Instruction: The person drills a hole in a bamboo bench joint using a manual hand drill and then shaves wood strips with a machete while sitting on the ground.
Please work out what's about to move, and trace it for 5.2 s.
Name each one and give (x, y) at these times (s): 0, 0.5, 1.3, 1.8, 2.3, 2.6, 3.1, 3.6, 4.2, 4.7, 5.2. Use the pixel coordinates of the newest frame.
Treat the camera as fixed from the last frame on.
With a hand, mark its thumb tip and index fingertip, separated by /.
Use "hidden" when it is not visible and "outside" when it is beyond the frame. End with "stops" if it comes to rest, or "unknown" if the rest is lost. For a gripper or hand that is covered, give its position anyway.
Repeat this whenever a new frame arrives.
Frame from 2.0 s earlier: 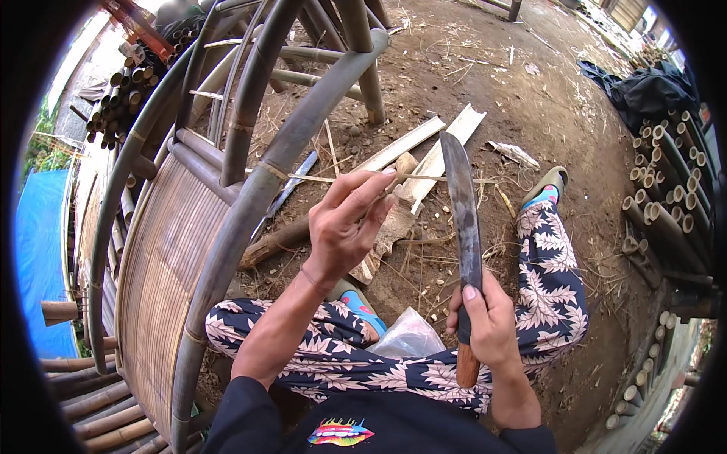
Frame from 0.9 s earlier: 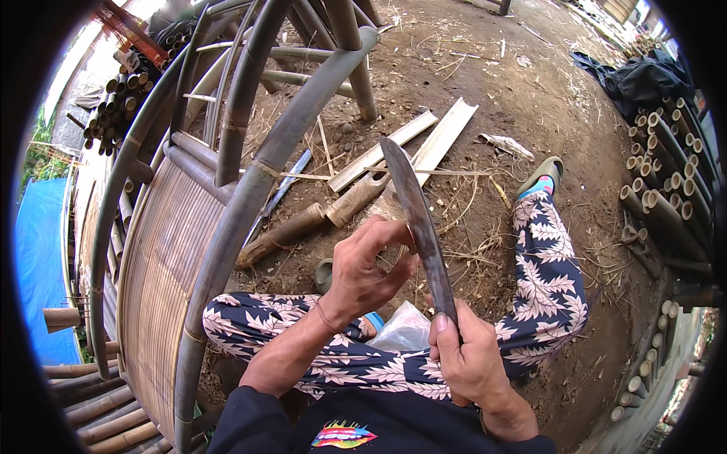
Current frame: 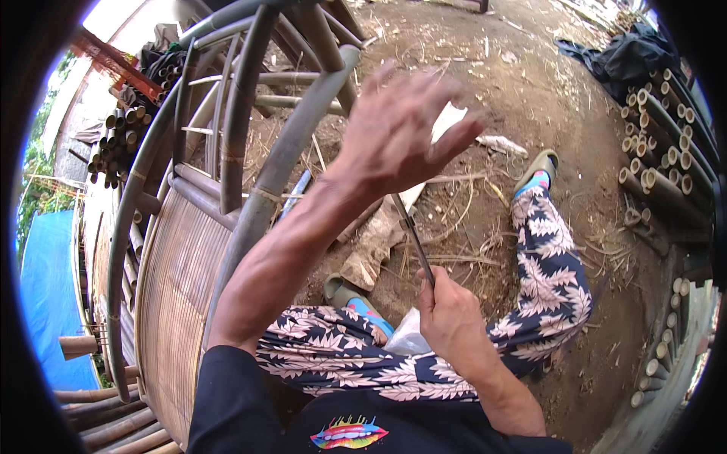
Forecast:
machete with wooden handle: (417, 244) (405, 302) (404, 241) (367, 256) (364, 247) (345, 239) (357, 227) (370, 224) (376, 225) (371, 241) (398, 236)
thin pale bamboo strip: (406, 225) (404, 306) (366, 238) (367, 234) (379, 229) (373, 223) (363, 216) (357, 212) (358, 209) (359, 212) (367, 208)
left hand: (471, 143)/(446, 117) (405, 369)/(398, 343) (335, 268)/(353, 265) (336, 258)/(353, 269) (347, 259)/(368, 275) (327, 251)/(352, 280) (322, 239)/(344, 269) (307, 221)/(333, 268) (304, 215)/(334, 259) (287, 219)/(321, 262) (293, 222)/(323, 268)
right hand: (423, 284)/(426, 280) (398, 323)/(409, 319) (399, 247)/(394, 253) (402, 297)/(405, 285) (392, 286)/(397, 276) (381, 275)/(391, 270) (383, 263)/(388, 262) (386, 250)/(391, 251) (395, 247)/(399, 248) (397, 250)/(401, 252) (410, 250)/(414, 254)

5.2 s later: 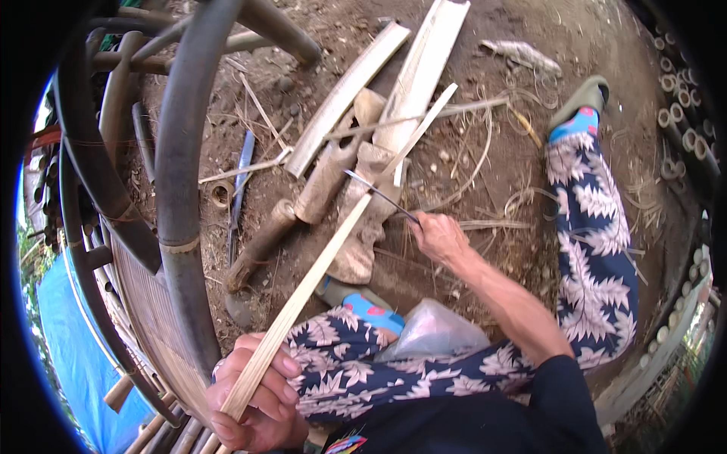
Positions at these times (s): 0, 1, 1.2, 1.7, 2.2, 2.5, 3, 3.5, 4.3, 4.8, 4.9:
machete with wooden handle: (392, 202) (397, 282) (500, 117) (498, 162) (440, 267) (534, 193) (462, 201) (522, 188) (448, 168) (388, 200) (386, 202)
thin pale bamboo strip: (324, 263) (392, 258) (422, 306) (445, 288) (311, 402) (404, 367) (403, 305) (390, 324) (304, 331) (305, 316) (310, 320)
left hand: (207, 421)/(283, 422) (373, 373)/(380, 356) (369, 412)/(374, 393) (392, 407)/(401, 374) (378, 340)/(357, 335) (382, 396)/(406, 374) (375, 385)/(375, 362) (368, 394)/(375, 367) (304, 328)/(316, 328) (313, 298)/(322, 309) (316, 297)/(325, 309)
right hand: (411, 222)/(416, 224) (411, 323)/(454, 283) (529, 177)/(538, 190) (522, 258)/(533, 231) (406, 304)/(407, 315) (485, 237)/(480, 228) (463, 260)/(504, 234) (508, 246)/(522, 231) (452, 196)/(447, 185) (405, 234)/(408, 226) (412, 227)/(413, 223)

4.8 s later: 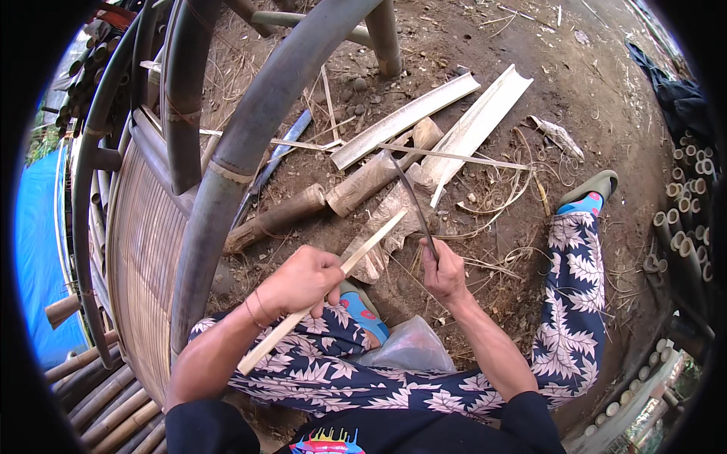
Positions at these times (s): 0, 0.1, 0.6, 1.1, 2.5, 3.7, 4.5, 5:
machete with wooden handle: (419, 216) (411, 219) (465, 210) (437, 229) (472, 234) (486, 255) (498, 256) (498, 254)
thin pale bamboo strip: (324, 291) (328, 295) (164, 162) (140, 15) outside (337, 164) (438, 170) (474, 174)
left hand: (340, 275)/(342, 289) (344, 275)/(346, 289) (119, 158)/(153, 119) (118, 46)/(137, 37) outside (337, 153)/(322, 114) (452, 192)/(442, 180) (423, 120)/(405, 107)
right hand: (425, 250)/(428, 244) (428, 248)/(428, 244) (463, 240)/(463, 244) (444, 261)/(446, 261) (458, 262)/(459, 271) (466, 283)/(466, 275) (476, 278)/(474, 269) (475, 278)/(473, 271)

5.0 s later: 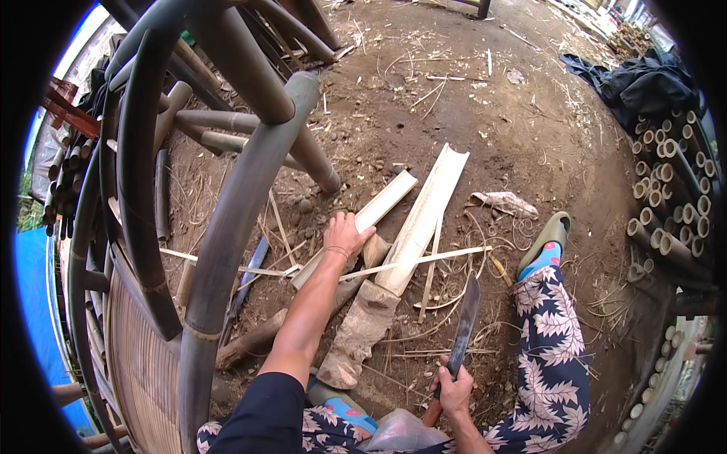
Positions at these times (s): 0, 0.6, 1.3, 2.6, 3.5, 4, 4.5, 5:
machete with wooden handle: (461, 340) (464, 343) (496, 419) outside (455, 392) (400, 376) (398, 350) (479, 351)
split bamboo slat with dark outer skin: (358, 225) (330, 231) (338, 356) outside (393, 435) (389, 381) (375, 406) outside
left hand: (368, 228)/(350, 219) (323, 223)/(322, 213) (353, 358)/(346, 336) outside (500, 396)/(449, 366) (410, 338)/(437, 292) (298, 329)/(305, 286) outside
right hand: (442, 368)/(440, 360) (444, 366)/(442, 356) (470, 446)/(473, 426) outside (458, 421)/(455, 406) (422, 400)/(428, 396) (423, 377)/(431, 378) (471, 359)/(461, 364)

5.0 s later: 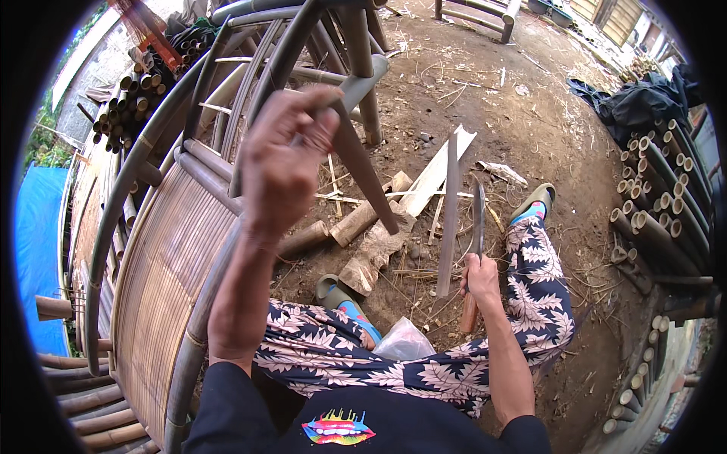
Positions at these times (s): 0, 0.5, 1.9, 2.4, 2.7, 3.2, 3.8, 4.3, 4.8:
machete with wooden handle: (477, 250) (424, 224) (415, 221) (486, 264) (483, 231) (417, 259) (479, 196) (409, 248) (483, 208)
split bamboo slat with dark outer skin: (363, 170) (388, 209) (416, 184) (381, 226) (400, 248) (396, 223) (412, 269) (417, 200) (309, 200)
left hand: (332, 114)/(338, 96) (383, 200)/(379, 178) (423, 153)/(400, 161) (337, 285)/(342, 270) (386, 298)/(392, 295) (379, 290)/(384, 297) (350, 361)/(357, 350) (388, 288)/(394, 270) (349, 299)/(353, 292)
right hand: (471, 254)/(463, 263) (434, 280)/(435, 259) (425, 248)/(432, 251) (478, 286)/(480, 280) (479, 262)/(492, 246) (418, 274)/(438, 274) (480, 211)/(493, 229) (417, 269)/(439, 270) (477, 211)/(470, 232)

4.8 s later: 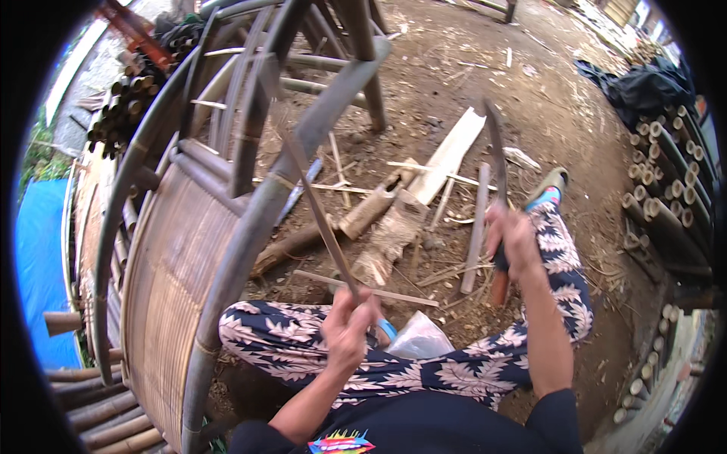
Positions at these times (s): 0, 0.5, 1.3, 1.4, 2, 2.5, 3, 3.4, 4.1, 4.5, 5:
machete with wooden handle: (501, 199) (494, 196) (500, 179) (426, 236) (527, 181) (489, 219) (444, 236) (450, 268) (439, 288) (419, 240) (420, 249)
split bamboo slat with dark outer skin: (312, 199) (413, 295) (400, 275) (397, 258) (439, 251) (470, 233) (402, 181) (402, 247) (408, 270) (406, 235) (401, 186)
left hand: (363, 304)/(366, 295) (397, 311)/(415, 307) (376, 331)/(387, 317) (383, 301)/(389, 281) (406, 316)/(414, 292) (428, 265)/(435, 253) (394, 223)/(400, 179) (406, 252)/(393, 223) (412, 278)/(412, 255) (479, 205)/(455, 168) (428, 108)/(399, 107)
right hand: (496, 202)/(487, 224) (475, 200)/(473, 215) (499, 203)/(506, 220) (447, 257)/(466, 258) (532, 180)/(505, 187) (468, 243)/(450, 242) (437, 251)/(432, 246) (461, 324)/(446, 310) (453, 348)/(444, 332) (451, 319)/(449, 301) (437, 293)/(436, 282)

